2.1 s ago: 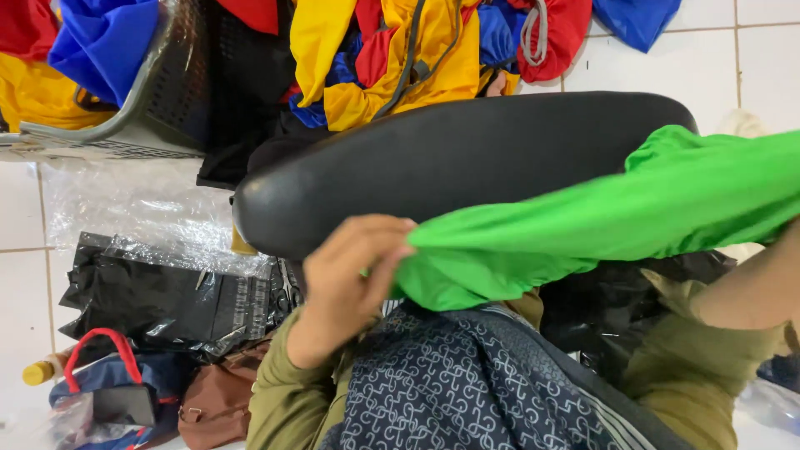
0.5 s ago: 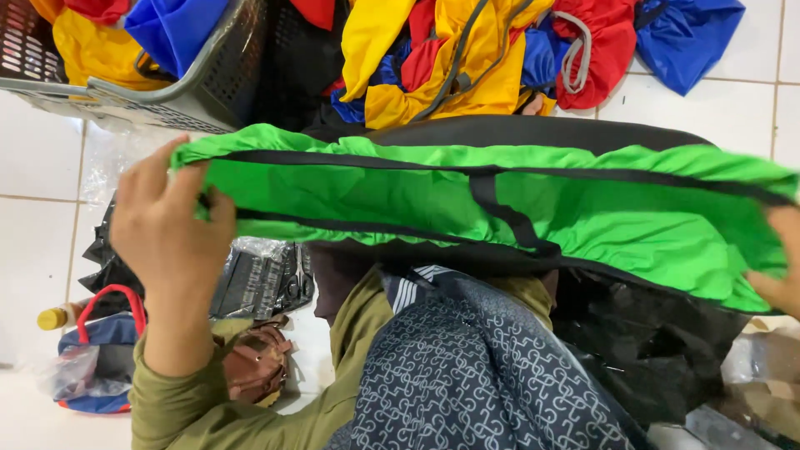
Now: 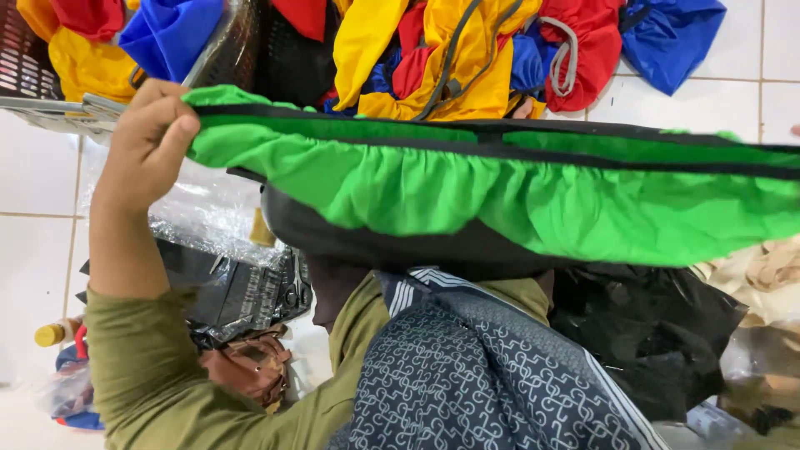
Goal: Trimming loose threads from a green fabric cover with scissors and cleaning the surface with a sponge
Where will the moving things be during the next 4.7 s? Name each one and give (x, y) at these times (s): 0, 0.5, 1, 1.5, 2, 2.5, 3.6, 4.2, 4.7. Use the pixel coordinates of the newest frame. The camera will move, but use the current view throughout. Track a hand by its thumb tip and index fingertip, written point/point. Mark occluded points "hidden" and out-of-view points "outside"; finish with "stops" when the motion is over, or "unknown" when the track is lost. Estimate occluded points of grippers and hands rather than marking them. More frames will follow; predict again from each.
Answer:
green fabric cover: (500, 177) (517, 143) (483, 183) (489, 189) (502, 188) (502, 177) (531, 179) (495, 173) (503, 174)
yellow sponge: (261, 228) (261, 228) (261, 228) (261, 228) (261, 228) hidden (468, 222) (579, 181) (590, 177)
left hand: (196, 115)/(192, 135) (267, 231)/(234, 222) (388, 272)/(383, 263) (484, 251)/(483, 207) (380, 198)/(391, 180) (252, 175)/(240, 151) (461, 253)/(456, 213) (372, 204)/(389, 188) (305, 233)/(323, 206)

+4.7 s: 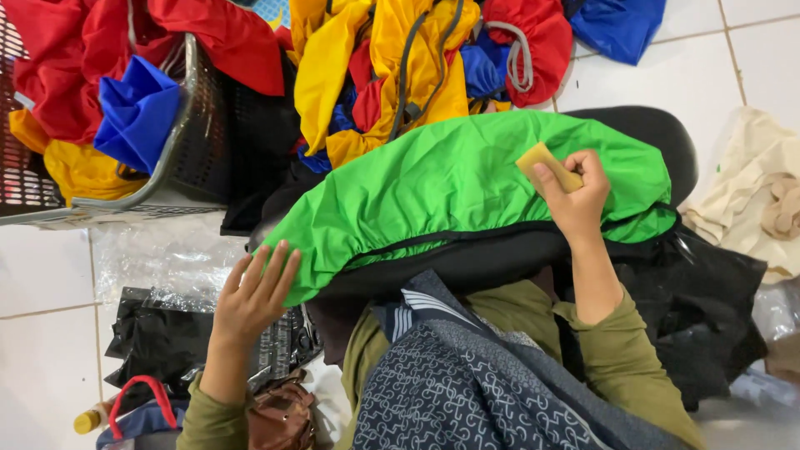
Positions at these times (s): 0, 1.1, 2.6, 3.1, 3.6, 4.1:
green fabric cover: (462, 184) (463, 173) (445, 192) (444, 196) (442, 191) (450, 189)
yellow sponge: (549, 169) (533, 217) (478, 159) (456, 159) (406, 184) (406, 182)
left hand: (289, 280)/(298, 251) (511, 234)/(507, 211) (452, 245)/(452, 238) (415, 259)/(407, 249) (378, 265)/(381, 257) (288, 275)/(304, 261)
right hand: (541, 165)/(569, 173) (547, 218)/(556, 195) (494, 167)/(502, 152) (474, 162)/(485, 152) (408, 190)/(430, 182) (409, 185)/(434, 181)

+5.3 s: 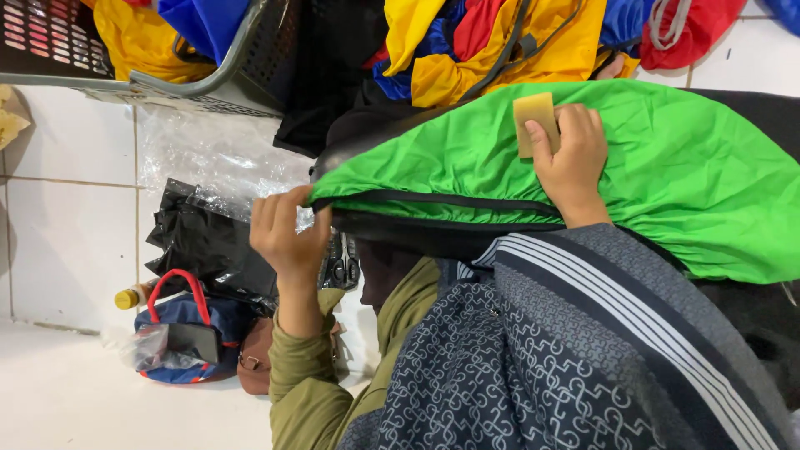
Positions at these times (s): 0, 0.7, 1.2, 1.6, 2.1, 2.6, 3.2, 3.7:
green fabric cover: (569, 162) (581, 157) (561, 156) (567, 159) (576, 153) (585, 159) (573, 168) (571, 169)
yellow sponge: (536, 125) (475, 178) (426, 202) (418, 157) (362, 220) (458, 215) (552, 147) (637, 140)
left hand: (314, 202)/(315, 190) (484, 238)/(473, 212) (469, 241)/(459, 228) (469, 237)/(461, 224) (470, 236)/(459, 230) (470, 236)/(464, 225) (511, 237)/(514, 225) (521, 240)/(515, 224)
right hand: (528, 123)/(553, 129) (476, 187)/(493, 175) (440, 202)/(448, 188) (414, 176)/(430, 164) (369, 214)/(384, 199) (455, 205)/(469, 192) (561, 152)/(579, 146) (644, 149)/(653, 162)

